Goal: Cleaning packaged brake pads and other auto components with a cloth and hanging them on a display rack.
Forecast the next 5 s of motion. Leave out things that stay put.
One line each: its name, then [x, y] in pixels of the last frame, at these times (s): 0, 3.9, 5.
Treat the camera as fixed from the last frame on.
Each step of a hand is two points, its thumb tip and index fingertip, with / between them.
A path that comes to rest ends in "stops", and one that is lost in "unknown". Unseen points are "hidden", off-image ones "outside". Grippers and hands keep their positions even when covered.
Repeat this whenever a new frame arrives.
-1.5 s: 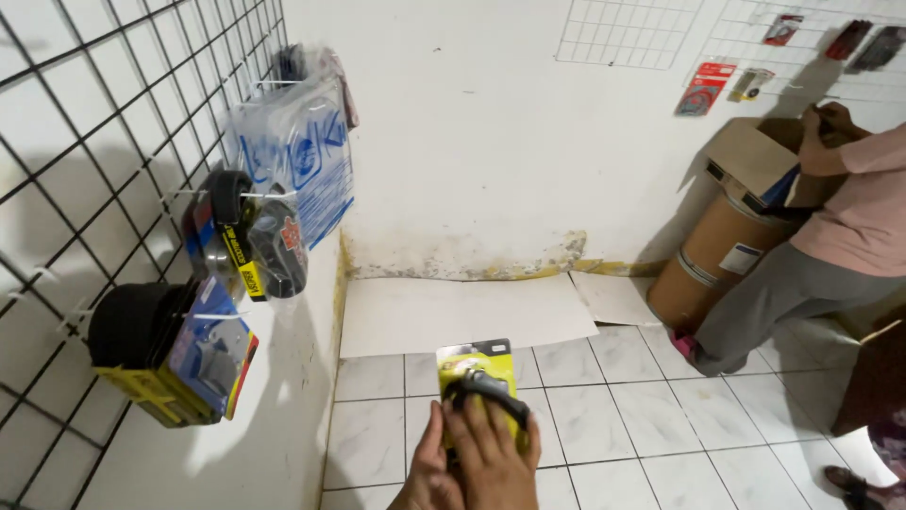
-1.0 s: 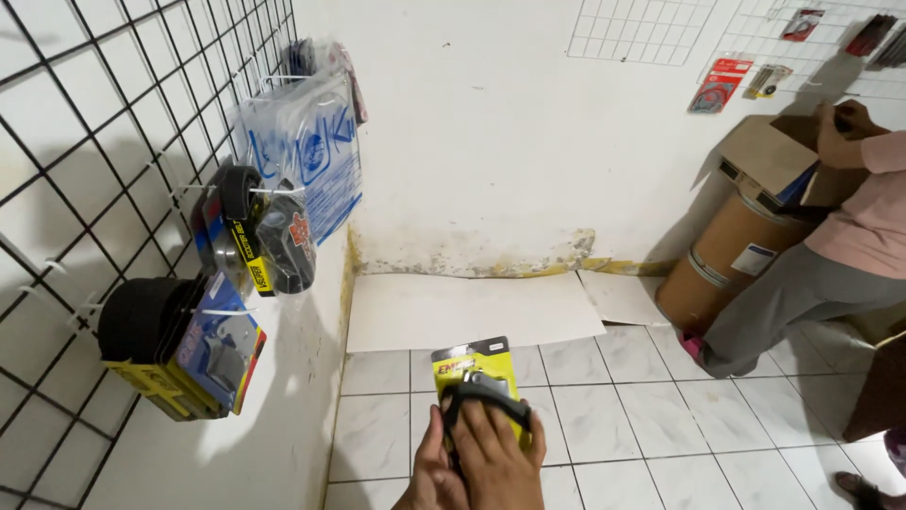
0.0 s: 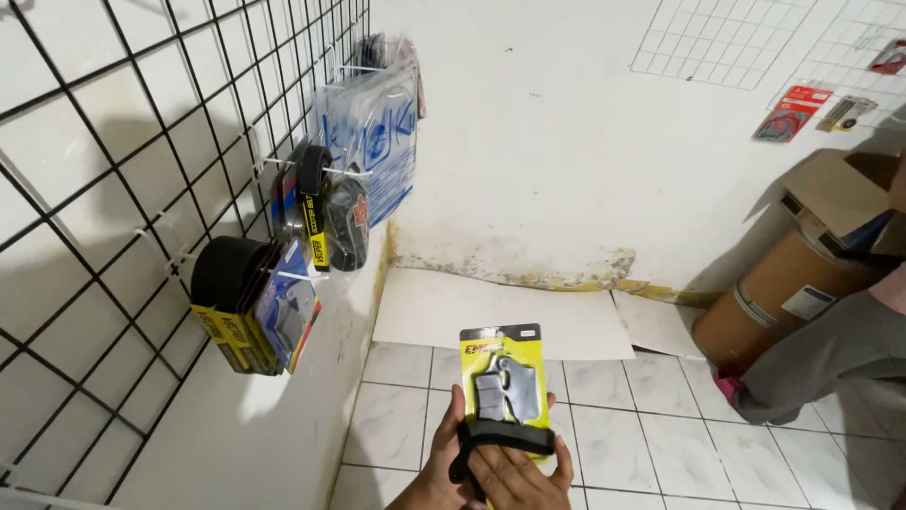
yellow EMC brake pad package: [504, 390] [412, 60] outside
yellow cloth with black trim: [503, 441] [422, 94] outside
left hand: [452, 390]/[522, 389] [452, 82]/[419, 37] outside
right hand: [468, 490]/[468, 450] [426, 101]/[407, 96] outside

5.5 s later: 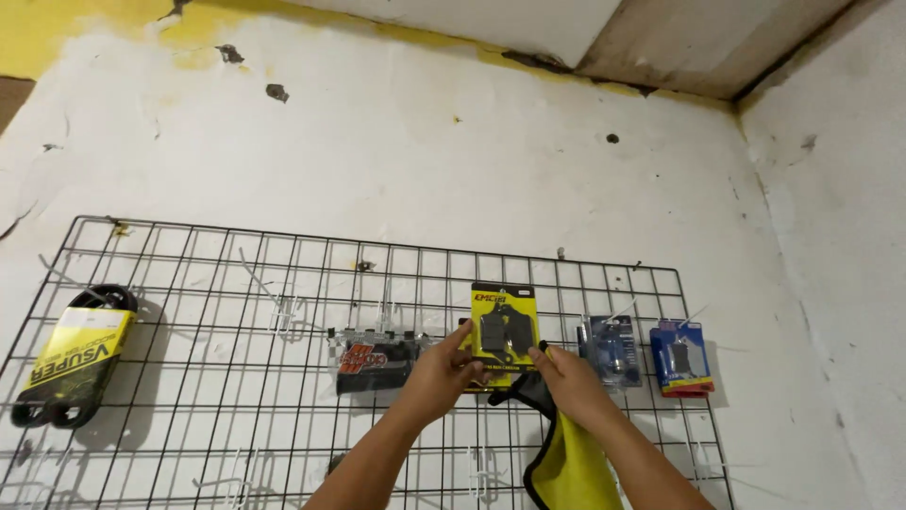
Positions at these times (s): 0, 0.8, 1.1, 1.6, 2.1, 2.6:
yellow EMC brake pad package: [504, 329] [498, 321] [494, 333] [495, 341] stops
yellow cloth with black trim: [566, 456] [559, 445] [547, 439] [549, 456] [551, 465] [570, 481]
left hand: [477, 369]/[467, 322] [474, 361]/[466, 320] [471, 369]/[465, 327] [469, 379]/[464, 336] [470, 385]/[467, 345] [477, 396]/[457, 361]
right hand: [532, 354]/[549, 380] [527, 345]/[544, 369] [521, 353]/[532, 378] [519, 362]/[534, 384] [521, 371]/[525, 385] [539, 375]/[543, 394]

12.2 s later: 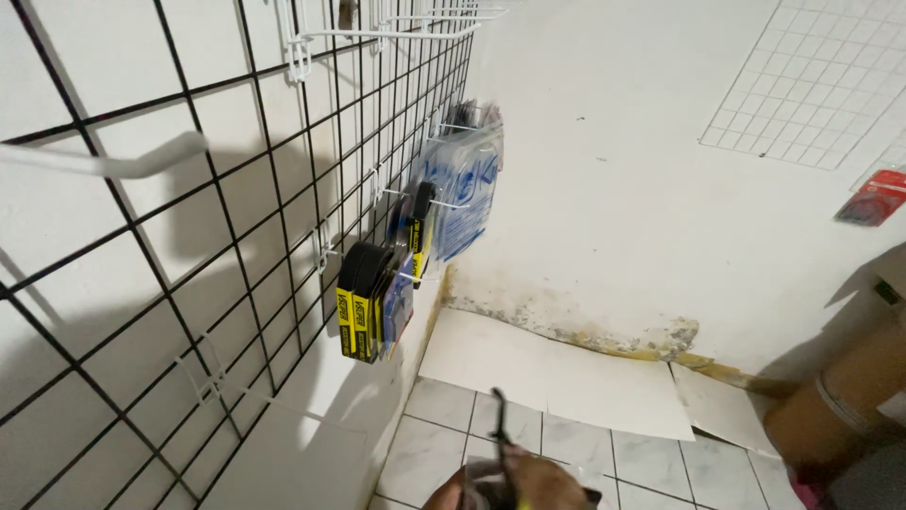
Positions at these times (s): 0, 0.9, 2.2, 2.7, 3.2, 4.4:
yellow cloth with black trim: hidden [514, 472] [544, 467] [645, 471] [500, 473] [541, 417]
clear CKD bag of black handlebar grips: [484, 489] [472, 482] [473, 480] [469, 471] [503, 437] [499, 441]
left hand: [472, 493]/[498, 470] [455, 491]/[477, 461] [408, 456]/[428, 432] [392, 442]/[417, 420] [418, 454]/[446, 436] [414, 488]/[444, 486]

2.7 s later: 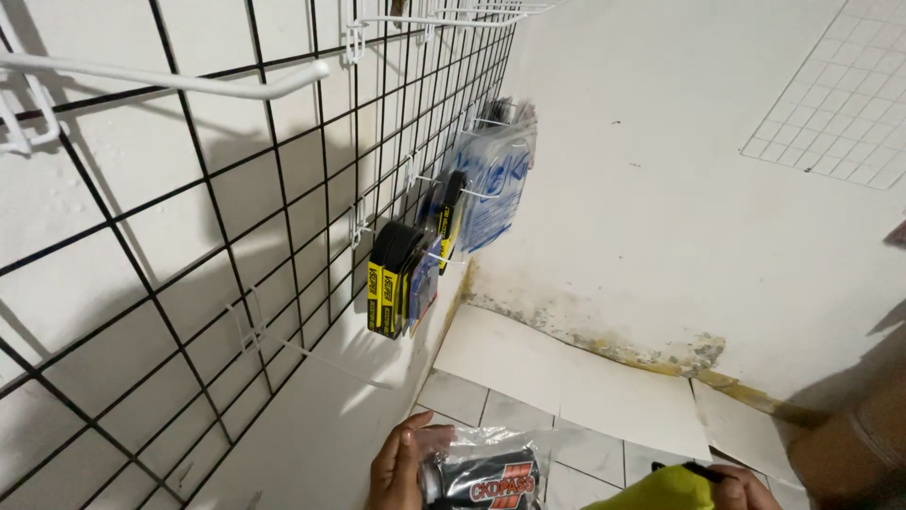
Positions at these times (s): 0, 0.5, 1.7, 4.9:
yellow cloth with black trim: [658, 492] [512, 480] [558, 427] hidden
clear CKD bag of black handlebar grips: [481, 475] [518, 444] [512, 447] hidden
left hand: [407, 438]/[432, 419] [432, 453]/[461, 438] [425, 487]/[455, 487] unknown
right hand: [727, 481]/[709, 474] [498, 465]/[476, 457] [544, 469]/[564, 418] unknown

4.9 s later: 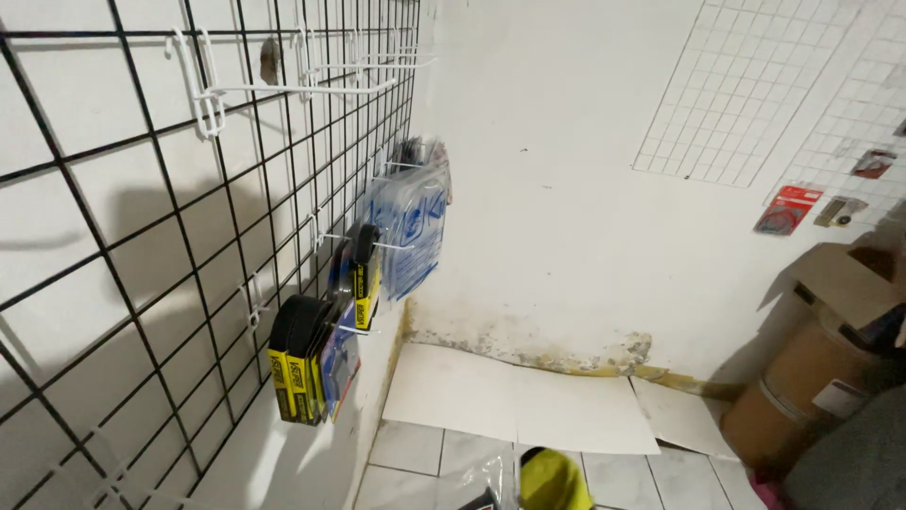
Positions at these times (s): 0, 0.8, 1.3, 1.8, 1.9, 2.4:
yellow cloth with black trim: hidden [572, 508] [531, 503] [514, 506] [516, 507] outside

